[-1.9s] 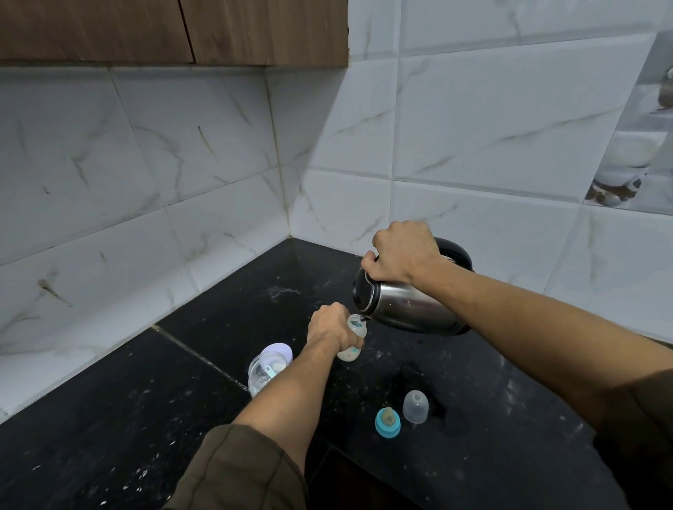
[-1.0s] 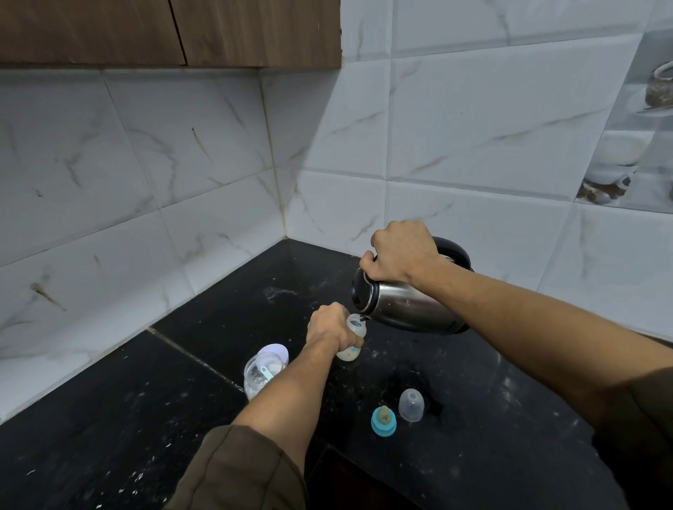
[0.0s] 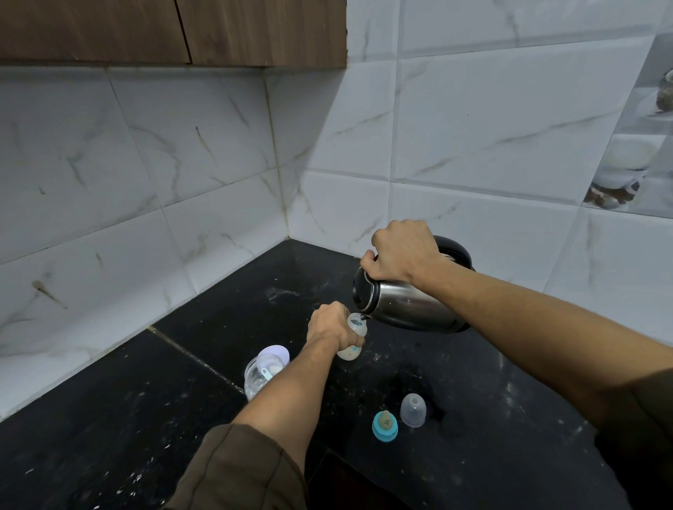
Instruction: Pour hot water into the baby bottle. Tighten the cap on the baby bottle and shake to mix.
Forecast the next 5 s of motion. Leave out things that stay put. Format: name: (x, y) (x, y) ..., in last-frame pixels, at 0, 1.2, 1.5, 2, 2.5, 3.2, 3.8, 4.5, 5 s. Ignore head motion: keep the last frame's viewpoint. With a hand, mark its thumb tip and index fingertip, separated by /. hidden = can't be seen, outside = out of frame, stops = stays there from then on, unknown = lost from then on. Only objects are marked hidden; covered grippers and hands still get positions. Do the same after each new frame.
steel electric kettle: (413, 295) (422, 304) (424, 310) (415, 319) (421, 320) (421, 314) stops
clear baby bottle: (352, 336) (358, 327) (361, 334) (366, 345) (366, 352) (350, 363) (348, 363) stops
teal bottle ring with nipple: (385, 426) (385, 426) (385, 426) (385, 426) (385, 426) (385, 426) (381, 426) (346, 336) (343, 346)
left hand: (363, 343)/(351, 327) (367, 330)/(355, 316) (372, 336)/(361, 324) (376, 349)/(365, 337) (378, 357)/(366, 341) (360, 368)/(351, 355) (361, 372)/(343, 353) (355, 368)/(344, 360) (355, 369)/(342, 361)
right hand: (371, 249)/(393, 254) (413, 244)/(429, 258) (434, 254)/(448, 273) (439, 269)/(447, 289) (455, 275)/(469, 290) (379, 383)/(376, 380) (390, 431)/(376, 409) (343, 350)/(345, 332) (343, 357)/(345, 347)

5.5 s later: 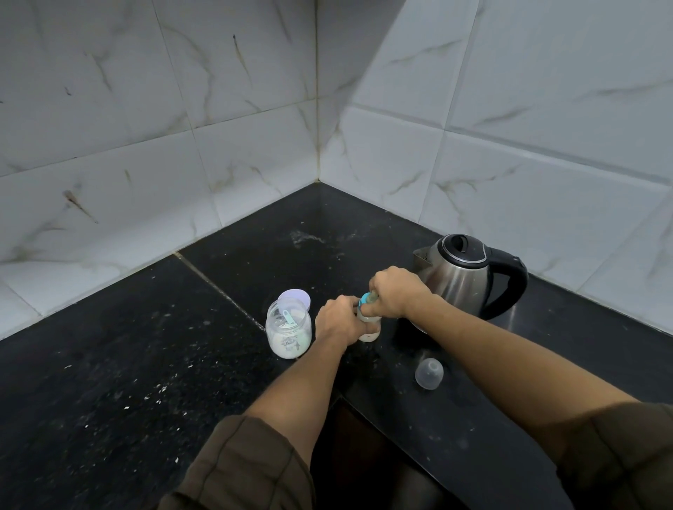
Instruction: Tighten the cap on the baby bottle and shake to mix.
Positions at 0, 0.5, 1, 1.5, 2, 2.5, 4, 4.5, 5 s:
right hand: (364, 309)/(379, 301) (366, 316)/(375, 301) (362, 307)/(383, 303) (372, 314)/(363, 290) (369, 314)/(370, 291) (372, 316)/(365, 294) (365, 308)/(376, 298) (364, 309)/(375, 296) (363, 313)/(382, 300)

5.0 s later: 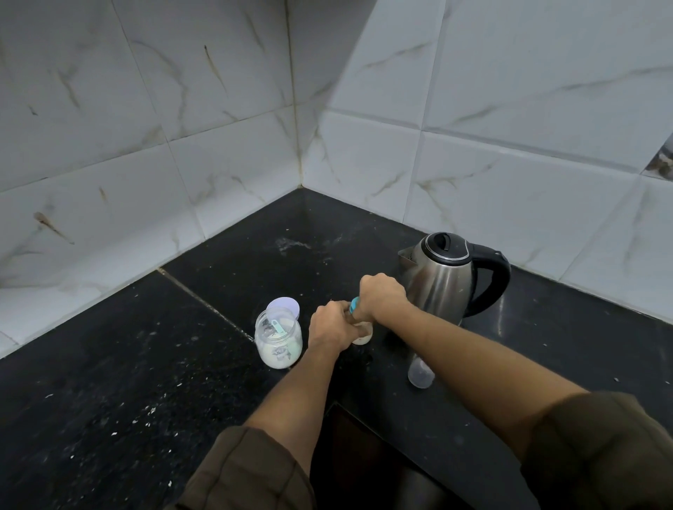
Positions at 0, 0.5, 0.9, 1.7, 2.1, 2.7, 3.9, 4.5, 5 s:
clear baby bottle: (361, 328) (358, 326) (360, 327) (357, 327) (359, 328) (359, 325) (365, 242) (382, 199) (390, 184)
teal bottle ring with nipple: (355, 305) (359, 305) (360, 305) (358, 307) (358, 312) (357, 307) (375, 200) (414, 176) (426, 168)
clear plastic bottle cap: (421, 373) (421, 373) (416, 366) (359, 291) (357, 298) (356, 298) (379, 186) (426, 171) (439, 167)
left hand: (368, 330)/(355, 320) (372, 333)/(350, 307) (375, 330)/(351, 304) (369, 324)/(352, 309) (369, 326)/(352, 312) (369, 321)/(353, 314) (322, 242)/(307, 232) (328, 240)/(324, 235) (323, 241)/(320, 232)
right hand: (352, 316)/(370, 302) (405, 363)/(416, 339) (417, 368)/(420, 350) (353, 298)/(355, 285) (353, 308)/(357, 295) (353, 310)/(352, 293) (358, 221)/(378, 174) (393, 172)/(410, 163) (400, 165)/(413, 161)

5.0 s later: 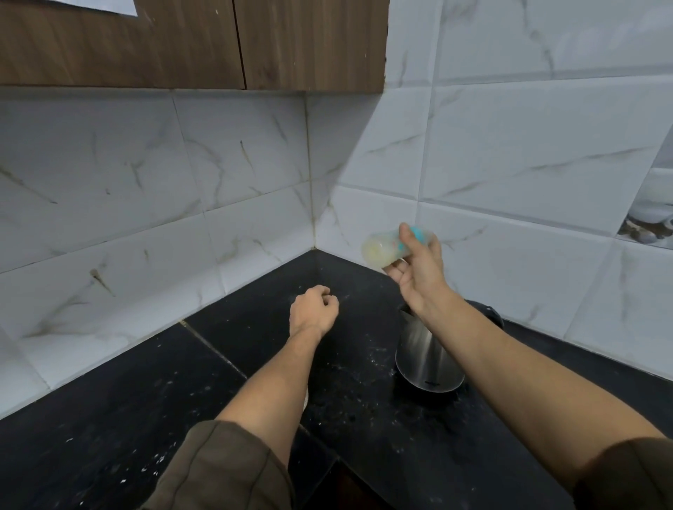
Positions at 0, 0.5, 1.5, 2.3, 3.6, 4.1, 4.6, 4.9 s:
clear baby bottle: (385, 249) (372, 263) (357, 278) (372, 251) (378, 242) (359, 269) (361, 282) (357, 277)
teal bottle ring with nipple: (414, 237) (399, 237) (367, 243) (399, 233) (407, 226) (377, 237) (371, 246) (366, 242)
clear plastic bottle cap: (424, 236) (407, 232) (371, 232) (407, 229) (415, 224) (381, 230) (373, 236) (369, 234)
right hand: (391, 235)/(405, 230) (381, 240)/(397, 228) (359, 250)/(366, 232) (384, 228)/(392, 226) (385, 225)/(392, 223) (365, 240)/(372, 231) (364, 251)/(371, 235) (359, 247)/(362, 237)

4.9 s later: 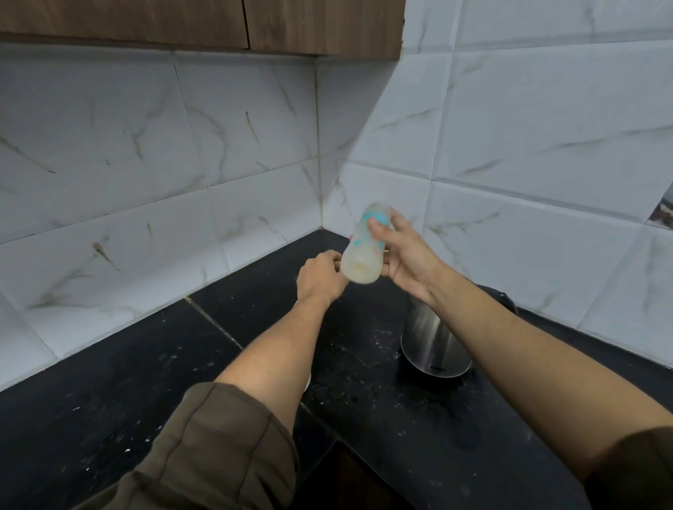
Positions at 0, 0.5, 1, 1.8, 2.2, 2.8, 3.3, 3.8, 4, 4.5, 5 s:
clear baby bottle: (364, 256) (364, 261) (376, 240) (372, 248) (362, 253) (390, 225) (378, 233) (366, 257) (380, 247) (375, 236) (391, 220)
teal bottle ring with nipple: (375, 219) (376, 222) (399, 213) (388, 211) (374, 215) (425, 212) (411, 213) (380, 221) (404, 216) (402, 212) (428, 215)
clear plastic bottle cap: (379, 210) (379, 211) (406, 205) (393, 199) (379, 202) (433, 209) (421, 207) (385, 211) (411, 209) (408, 205) (441, 217)
left hand: (343, 268)/(338, 261) (340, 270)/(338, 264) (336, 268)/(334, 260) (335, 264)/(331, 255) (333, 266)/(330, 259) (329, 268)/(327, 259) (332, 267)/(330, 258) (335, 269)/(332, 259) (331, 267)/(330, 259) stops
right hand: (367, 224)/(371, 214) (372, 223)/(379, 210) (387, 212)/(395, 204) (377, 218)/(387, 199) (364, 222)/(375, 201) (404, 203)/(415, 204) (384, 212)/(400, 205) (370, 225)/(378, 212) (390, 215)/(400, 208) (389, 207)/(395, 206) (410, 198)/(425, 209)

